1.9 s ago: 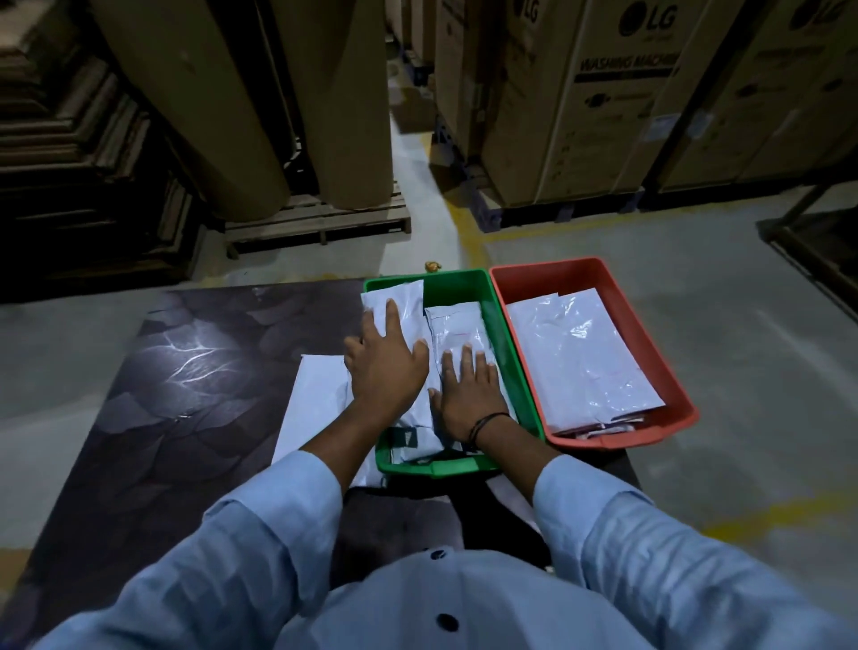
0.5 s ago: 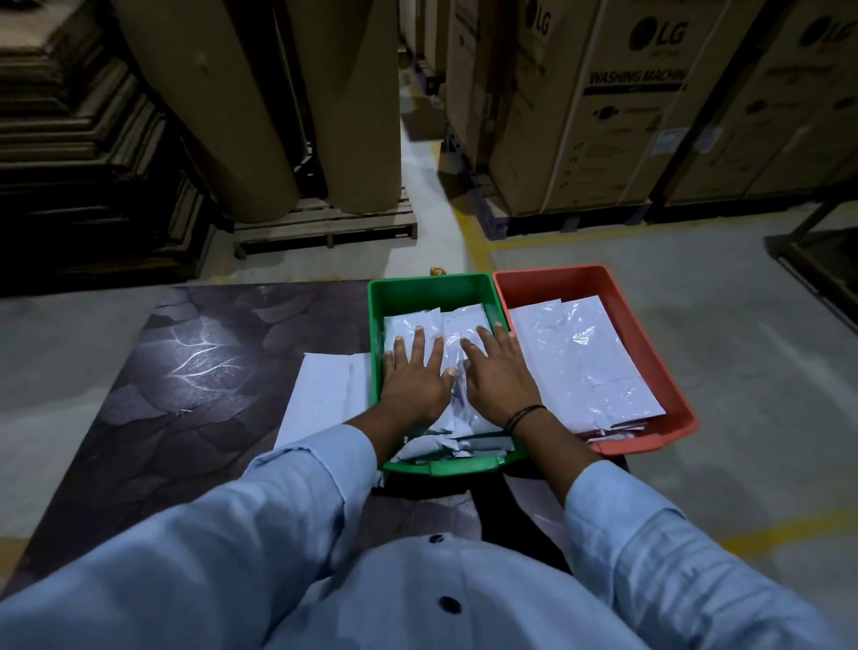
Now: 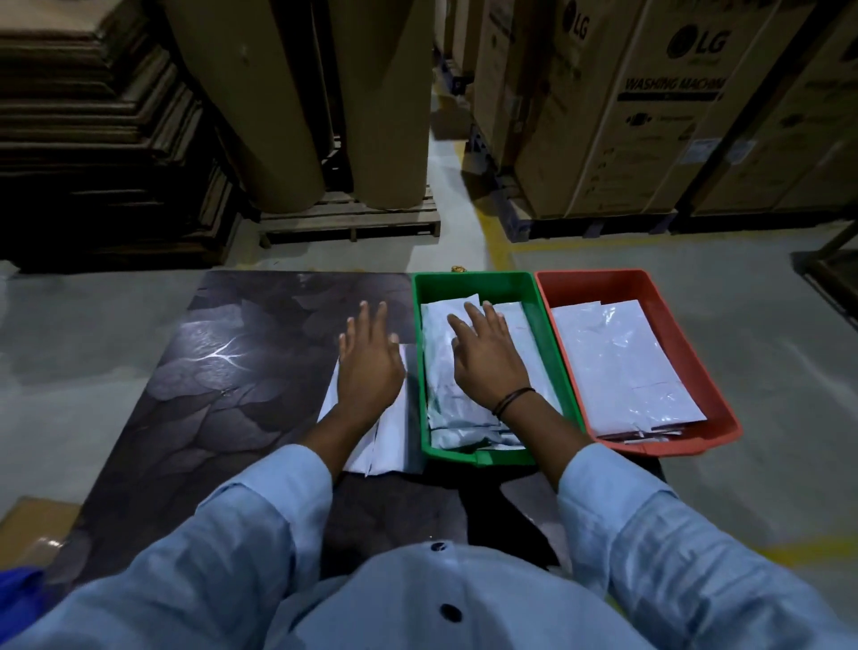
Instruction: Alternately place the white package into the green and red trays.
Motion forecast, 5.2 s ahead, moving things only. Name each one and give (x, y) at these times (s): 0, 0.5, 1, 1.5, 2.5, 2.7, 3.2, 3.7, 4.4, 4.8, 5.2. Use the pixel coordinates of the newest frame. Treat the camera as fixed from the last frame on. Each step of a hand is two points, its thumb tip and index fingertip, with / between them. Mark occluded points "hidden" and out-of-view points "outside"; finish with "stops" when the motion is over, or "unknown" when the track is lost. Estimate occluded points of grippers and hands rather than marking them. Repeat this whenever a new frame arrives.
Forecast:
flat white package: (351, 415) (322, 407) (272, 432) (272, 433) (300, 294) (381, 285) (537, 306) (588, 328) (605, 339) (594, 360) (594, 360)
narrow white package: (399, 415) (399, 415) (389, 406) (370, 406) (382, 299) (470, 302) (654, 347) (655, 365) stops
left hand: (386, 341)/(377, 309) (345, 429)/(338, 392) (312, 447)/(292, 426) (311, 447)/(284, 395) (324, 309)/(307, 266) (400, 300)/(389, 254) (559, 323)/(546, 281) (615, 336)/(592, 296) (642, 349)/(612, 308) (651, 362)/(609, 328) (644, 368)/(602, 334)
right hand: (457, 342)/(454, 318) (382, 367)/(378, 334) (351, 412)/(374, 367) (353, 416)/(359, 370) (374, 320)/(372, 267) (454, 319)/(458, 264) (633, 360)/(639, 309) (636, 369)/(632, 321) (671, 345)/(670, 314) (680, 360)/(677, 332) (670, 366)/(668, 335)

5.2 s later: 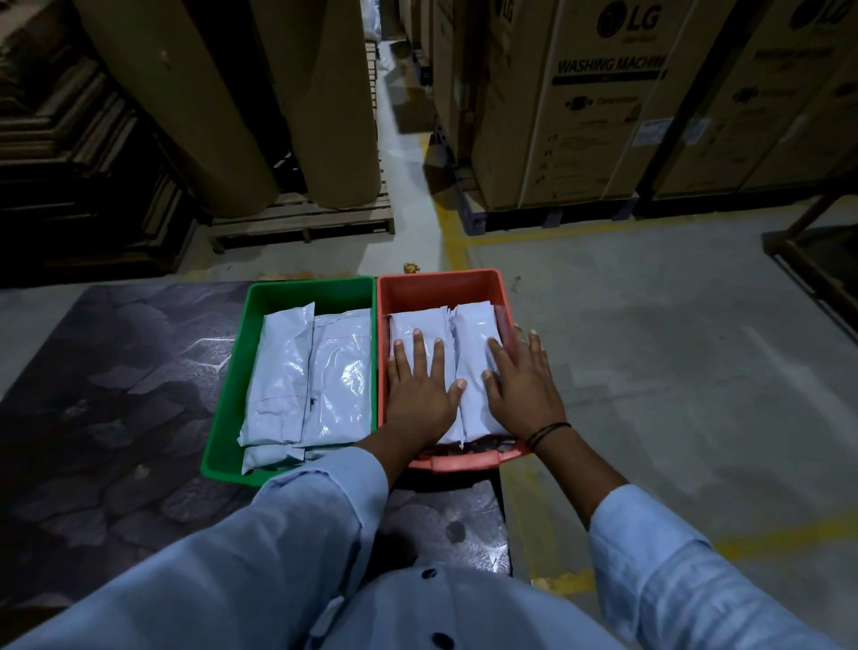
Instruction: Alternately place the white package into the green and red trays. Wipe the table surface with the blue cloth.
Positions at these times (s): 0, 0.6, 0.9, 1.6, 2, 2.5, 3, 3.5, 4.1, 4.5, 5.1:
green plastic tray: (298, 378) (298, 378) (298, 378) (298, 378) (302, 374) (296, 355) (289, 325) (306, 318) stops
red plastic tray: (449, 370) (449, 370) (449, 370) (449, 370) (447, 374) (408, 372) (372, 335) outside stops
left hand: (460, 377)/(433, 340) (448, 358)/(431, 325) (444, 365)/(431, 330) (360, 395)/(353, 360) (317, 474)/(309, 430) (303, 451)/(302, 409) (292, 405)/(293, 370) (209, 403)/(213, 363) outside outside outside
right hand: (489, 374)/(495, 340) (474, 365)/(479, 324) (472, 366)/(480, 327) (404, 427)/(407, 390) (399, 478)/(396, 439) (396, 459)/(375, 413) (380, 421)/(359, 373) (262, 407)/(261, 367) outside outside outside

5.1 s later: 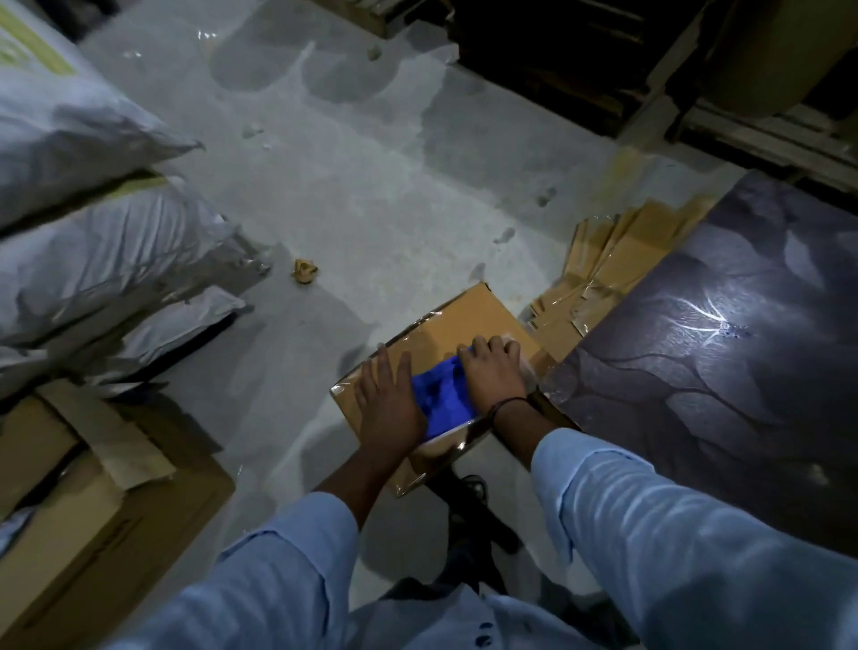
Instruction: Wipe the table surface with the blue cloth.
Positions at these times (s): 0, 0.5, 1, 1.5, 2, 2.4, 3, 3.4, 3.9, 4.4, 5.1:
blue cloth: (444, 397) (517, 318) (702, 413) (684, 409) (740, 434) (681, 460) (794, 446) (737, 437) (753, 393) (771, 354) (766, 253)
left hand: (409, 396)/(403, 350) (466, 309)/(464, 263) (631, 358)/(645, 314) (635, 386)/(643, 352) (645, 373)/(659, 332) (634, 372)/(655, 332) (643, 371)/(657, 332) (641, 370)/(655, 332) (641, 372)/(657, 332) (709, 297)/(712, 265) (720, 279)/(727, 242)
right hand: (472, 362)/(466, 347) (583, 320)/(580, 317) (814, 461)/(822, 458) (680, 399)/(698, 363) (716, 415)/(740, 378) (663, 451)/(670, 404) (767, 418)/(807, 391) (717, 421)/(743, 384) (728, 366)/(761, 337) (753, 320)/(786, 295) (773, 227)/(786, 201)

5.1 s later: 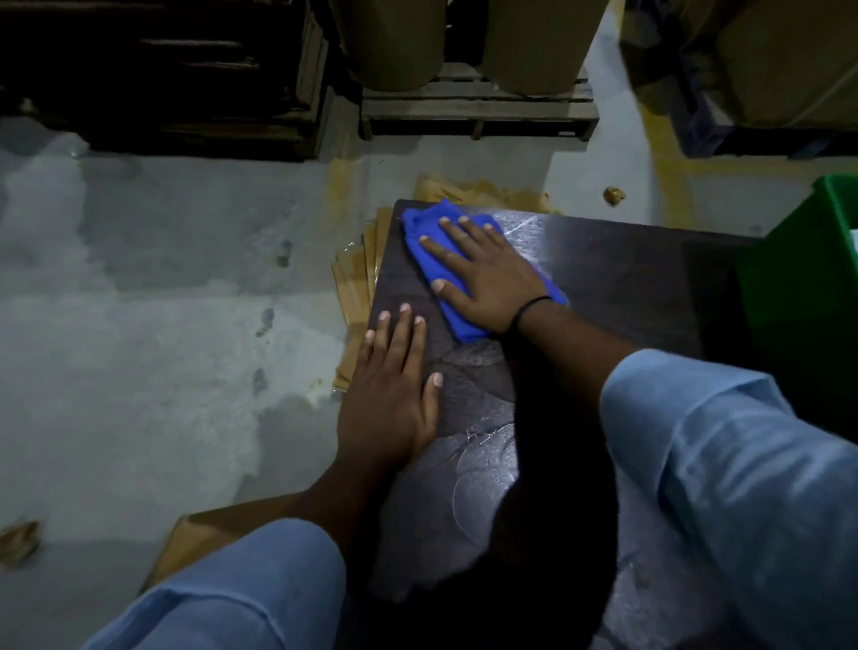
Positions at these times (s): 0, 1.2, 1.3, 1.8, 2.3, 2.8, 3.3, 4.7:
blue cloth: (472, 272) (501, 294) (505, 378) (511, 296) (547, 325) (690, 431) (669, 295) (692, 330)
left hand: (431, 373)/(412, 321) (428, 375)/(411, 322) (427, 375)/(410, 323) (427, 375)/(412, 322) (427, 373)/(412, 321) (553, 374)/(522, 319) (590, 375)/(562, 316) (591, 374)/(563, 315)
right hand: (448, 271)/(445, 228) (460, 304)/(477, 258) (456, 383)/(465, 327) (462, 305)/(477, 260) (502, 324)/(514, 277) (644, 411)/(666, 362) (631, 284)/(653, 246) (656, 316)/(677, 279)

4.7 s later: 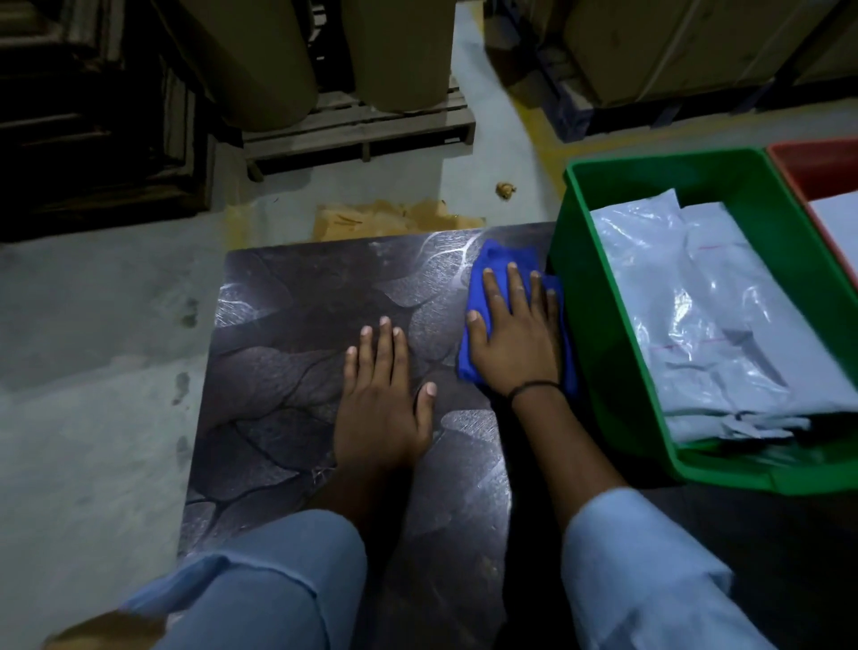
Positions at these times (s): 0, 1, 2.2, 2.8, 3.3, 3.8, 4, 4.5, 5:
blue cloth: (516, 320) (509, 407) (658, 629) (657, 601) (661, 596) (647, 615) (614, 577) (521, 439) (673, 632)
left hand: (426, 385)/(393, 334) (425, 387)/(392, 337) (518, 603)/(482, 534) (514, 599)/(477, 534) (518, 603)/(480, 535) (517, 605)/(479, 537) (517, 604)/(479, 537) (513, 600)/(479, 538) (519, 608)/(482, 538)
right hand: (480, 315)/(497, 276) (462, 406)/(477, 353) (603, 626)/(601, 547) (593, 594)/(608, 523) (595, 599)/(608, 527) (592, 611)/(600, 537) (568, 586)/(558, 515) (485, 462)/(483, 406) (628, 609)/(638, 541)

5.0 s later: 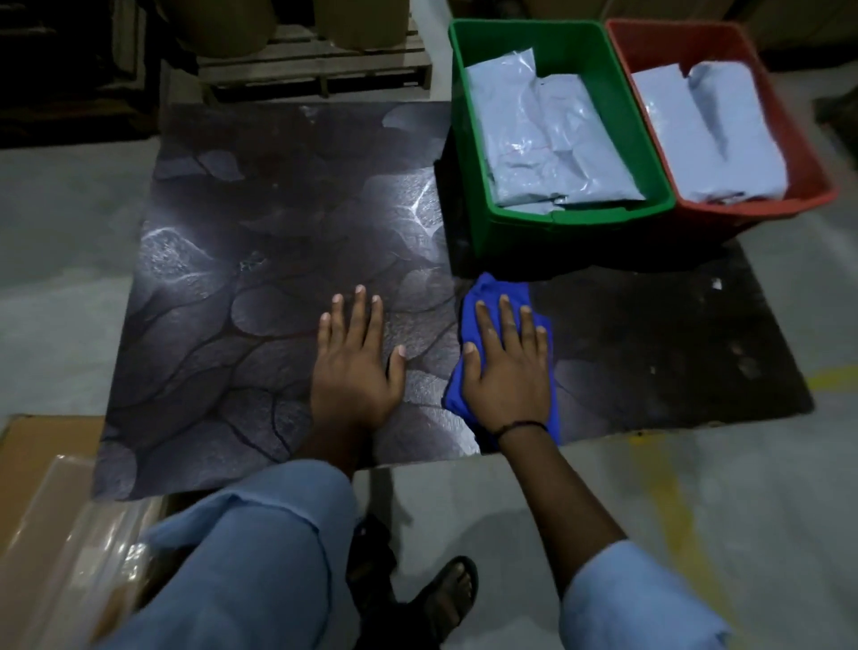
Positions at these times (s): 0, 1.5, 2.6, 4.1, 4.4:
blue cloth: (504, 362) (669, 327) (722, 320) (515, 349) (462, 362)
left hand: (395, 348)/(370, 300) (573, 333)/(543, 286) (573, 334)/(545, 287) (389, 335)/(364, 285) (389, 335)/(360, 287)
right hand: (473, 347)/(486, 306) (647, 318)/(650, 281) (712, 303)/(718, 274) (481, 334)/(485, 295) (427, 361)/(425, 316)

